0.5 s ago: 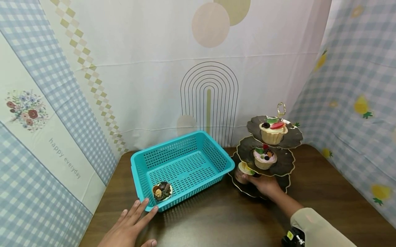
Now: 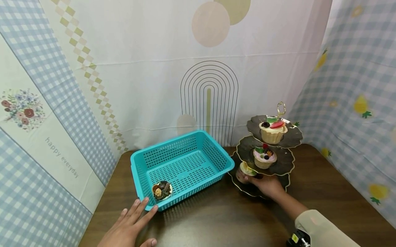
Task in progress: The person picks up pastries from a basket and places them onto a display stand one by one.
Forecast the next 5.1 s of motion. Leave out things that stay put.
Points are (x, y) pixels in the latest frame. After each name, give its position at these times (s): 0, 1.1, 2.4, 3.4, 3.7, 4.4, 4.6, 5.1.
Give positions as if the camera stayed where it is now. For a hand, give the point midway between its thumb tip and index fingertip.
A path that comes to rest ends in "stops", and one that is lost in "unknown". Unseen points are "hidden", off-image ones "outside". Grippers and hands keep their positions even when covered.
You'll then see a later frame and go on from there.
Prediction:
chocolate-topped dessert cup: (162, 191) (162, 191) (162, 191) (162, 191) (162, 191) (163, 191) (163, 191) (166, 183)
right hand: (252, 177) (240, 184) (191, 170) (173, 180) (170, 183) (166, 189) (165, 190) (169, 183)

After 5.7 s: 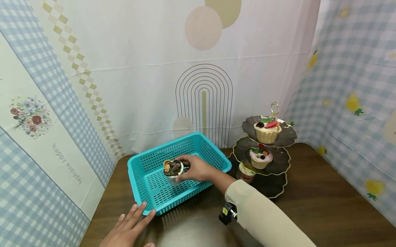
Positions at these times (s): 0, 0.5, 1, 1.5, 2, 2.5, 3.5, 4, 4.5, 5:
chocolate-topped dessert cup: (174, 171) (191, 167) (211, 170) (222, 179) (234, 188) (245, 189) (260, 187) (264, 185) (267, 182) (266, 181)
right hand: (177, 170) (194, 165) (214, 167) (226, 176) (237, 184) (249, 185) (263, 184) (268, 183) (272, 182) (274, 180)

